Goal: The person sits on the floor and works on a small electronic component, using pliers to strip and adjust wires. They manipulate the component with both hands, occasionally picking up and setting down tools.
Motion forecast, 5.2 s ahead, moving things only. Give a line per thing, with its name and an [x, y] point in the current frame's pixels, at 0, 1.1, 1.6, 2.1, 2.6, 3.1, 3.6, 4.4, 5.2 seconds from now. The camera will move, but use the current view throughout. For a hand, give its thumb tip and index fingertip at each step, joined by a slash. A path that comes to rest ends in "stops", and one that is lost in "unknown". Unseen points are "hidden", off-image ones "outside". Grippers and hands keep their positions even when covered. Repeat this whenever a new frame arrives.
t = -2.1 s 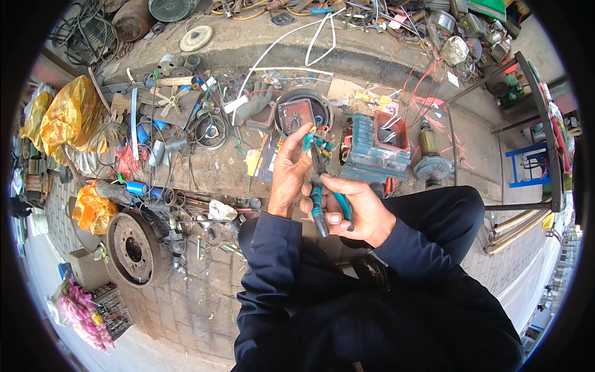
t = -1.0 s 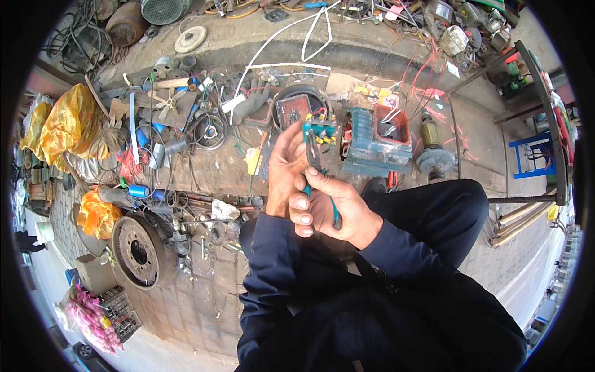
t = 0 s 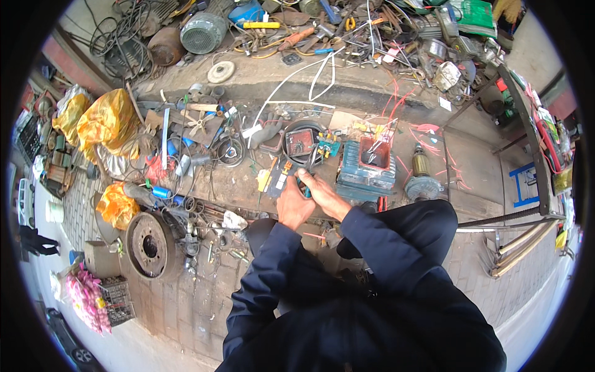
teal-handled pliers: [305, 179] [279, 165] [275, 164] [278, 163] [278, 159] [283, 166] [303, 183] [311, 185] [311, 187]
teal terminal block with yellow wire ends: [326, 148] [297, 146] [288, 136] [291, 137] [297, 137] [309, 139] [332, 165] [344, 171] [343, 174]
black-handled pliers: hidden hidden hidden hidden [417, 21] [440, 117] [344, 219] [345, 211] [349, 206]
left hand: [311, 191]/[297, 182] [277, 187]/[269, 174] [275, 181]/[262, 169] [281, 183]/[264, 167] [275, 178]/[266, 165] [273, 181]/[268, 165] [286, 196]/[285, 182] [292, 197]/[293, 180] [292, 198]/[294, 178]
right hand: [301, 168]/[295, 173] [378, 70]/[381, 65] unknown

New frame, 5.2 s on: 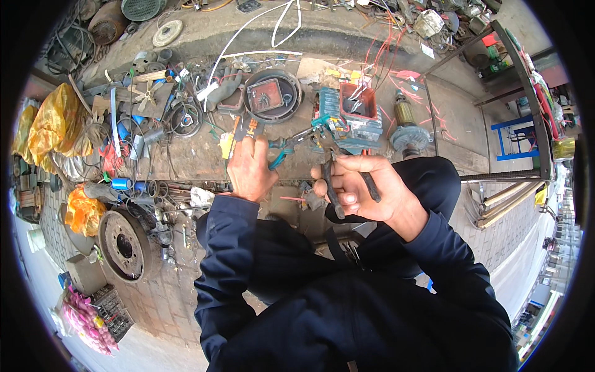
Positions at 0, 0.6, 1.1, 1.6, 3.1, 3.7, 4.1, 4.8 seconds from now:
teal-handled pliers: [285, 147] [287, 156] [293, 157] [293, 154] [291, 150] [242, 142] [236, 145] [248, 143]
teal terminal block with yellow wire ends: [324, 127] [330, 138] [330, 144] [327, 143] [326, 137] [269, 109] [258, 114] [275, 113]
black-handled pliers: [341, 169] [341, 194] [356, 176] [357, 172] [354, 148] [300, 165] [302, 155] [298, 171]
left hand: [263, 163]/[264, 139] [261, 168]/[265, 148] [269, 169]/[276, 156] [271, 167]/[276, 152] [266, 166]/[269, 151] [235, 163]/[223, 147] [226, 170]/[216, 152] [238, 165]/[228, 146]
right hand: [341, 154]/[316, 172] [333, 183]/[326, 193] [346, 178]/[350, 187] [341, 168]/[347, 180] [349, 159]/[361, 167] [298, 174]/[311, 172] [296, 164]/[314, 155] [280, 106]/[284, 117]

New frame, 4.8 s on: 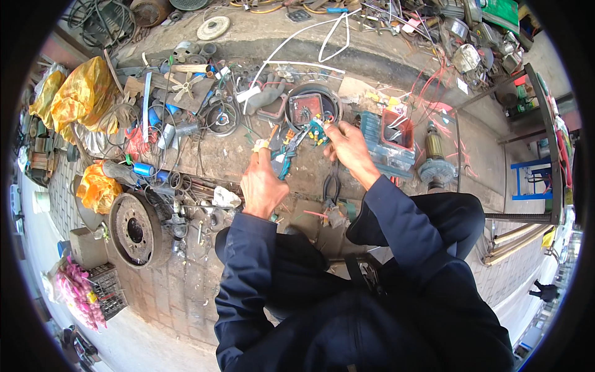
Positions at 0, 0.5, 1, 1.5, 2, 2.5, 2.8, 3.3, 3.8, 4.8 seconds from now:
teal-handled pliers: [288, 154] [297, 166] [299, 161] hidden hidden hidden hidden hidden hidden hidden
teal terminal block with yellow wire ends: [320, 130] [327, 145] [332, 164] [329, 149] [335, 145] [333, 149] [330, 147] stops
left hand: [275, 175]/[268, 154] [294, 181]/[281, 168] [304, 173]/[289, 159] [315, 143]/[325, 134] [319, 131]/[331, 123] [322, 133]/[327, 134] [320, 131]/[323, 133] stops
right hand: [326, 124]/[327, 135] [338, 140]/[332, 147] [341, 160]/[336, 164] [344, 147]/[331, 155] [359, 130]/[360, 139] [334, 131]/[338, 129] [333, 127]/[335, 129] [333, 130]/[335, 129] [332, 128]/[336, 129] [330, 126]/[332, 125]

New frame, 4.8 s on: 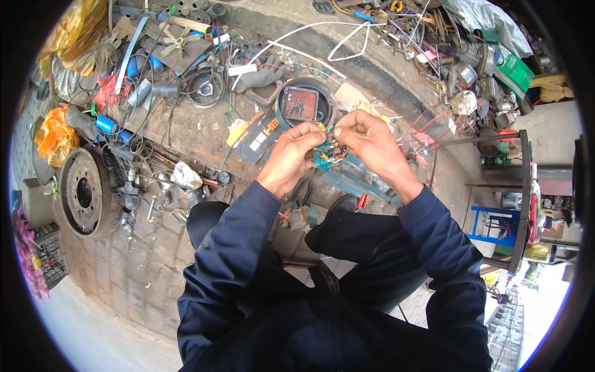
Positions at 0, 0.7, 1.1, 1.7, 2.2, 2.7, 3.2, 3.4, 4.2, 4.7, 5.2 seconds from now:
teal terminal block with yellow wire ends: [329, 153] [282, 135] [289, 137] [299, 143] [296, 138] [282, 133] [291, 140] [294, 144] [288, 141] stops
left hand: [322, 134]/[323, 137] [268, 119]/[272, 117] [278, 121]/[280, 122] [291, 124]/[292, 124] [292, 121]/[292, 122] [271, 119]/[271, 117] [281, 122]/[286, 119] [286, 123]/[290, 123] [282, 124]/[282, 126] [280, 126]/[282, 125] [285, 123]/[285, 125]
right hand: [336, 133]/[337, 132] [299, 159]/[303, 156] [306, 140]/[306, 139] [301, 125]/[303, 125] [303, 121]/[303, 122] [303, 156]/[306, 155] [314, 114]/[311, 113] [300, 118]/[298, 114] [298, 121]/[301, 120] stops

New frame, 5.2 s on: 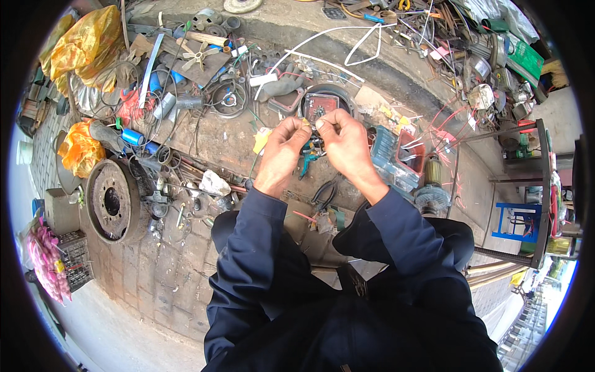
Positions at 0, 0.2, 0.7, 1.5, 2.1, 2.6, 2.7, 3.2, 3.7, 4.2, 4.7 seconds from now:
teal terminal block with yellow wire ends: [313, 143] [314, 142] [313, 141] [310, 142] [311, 144] [310, 139] [310, 139] [300, 140] [295, 140] [317, 148] [328, 155]
left hand: [308, 128]/[309, 130] [311, 129]/[309, 133] [309, 133]/[306, 132] [302, 125]/[303, 129] [303, 125]/[305, 129] [310, 133]/[307, 133] [312, 134]/[307, 133] [288, 123]/[290, 124] [281, 128]/[284, 124] [304, 129]/[315, 124] [323, 131]/[332, 129]
right hand: [320, 124]/[320, 125] [320, 124]/[319, 129] [320, 125]/[323, 129] [314, 129]/[320, 127] [319, 131]/[325, 124] [322, 133]/[332, 134] [323, 132]/[332, 135] [323, 133]/[327, 139] [327, 153]/[325, 157] [347, 127]/[346, 119] [343, 143]/[349, 138]

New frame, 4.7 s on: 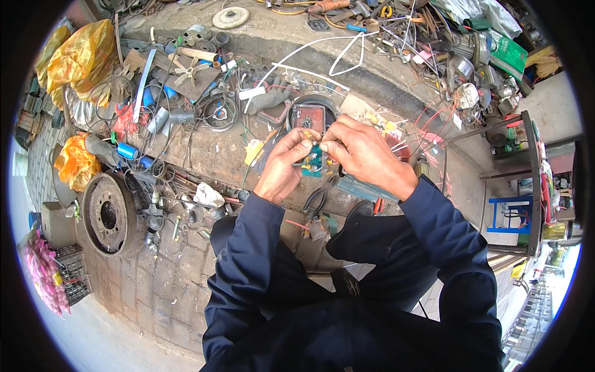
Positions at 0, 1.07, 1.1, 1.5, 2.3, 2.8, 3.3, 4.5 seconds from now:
teal terminal block with yellow wire ends: [314, 161] [312, 154] [309, 154] [288, 141] [314, 150] [324, 151] stops
left hand: [309, 139]/[317, 137] [304, 138]/[311, 134] [302, 138]/[309, 134] [275, 129]/[284, 126] [306, 141]/[318, 129] [317, 140]/[325, 132] stops
right hand: [328, 149]/[333, 144] [319, 138]/[321, 137] [319, 137]/[321, 136] [313, 169]/[317, 168] [318, 138]/[327, 141] [328, 138]/[331, 140] [329, 139]/[332, 141] [325, 131]/[328, 135]

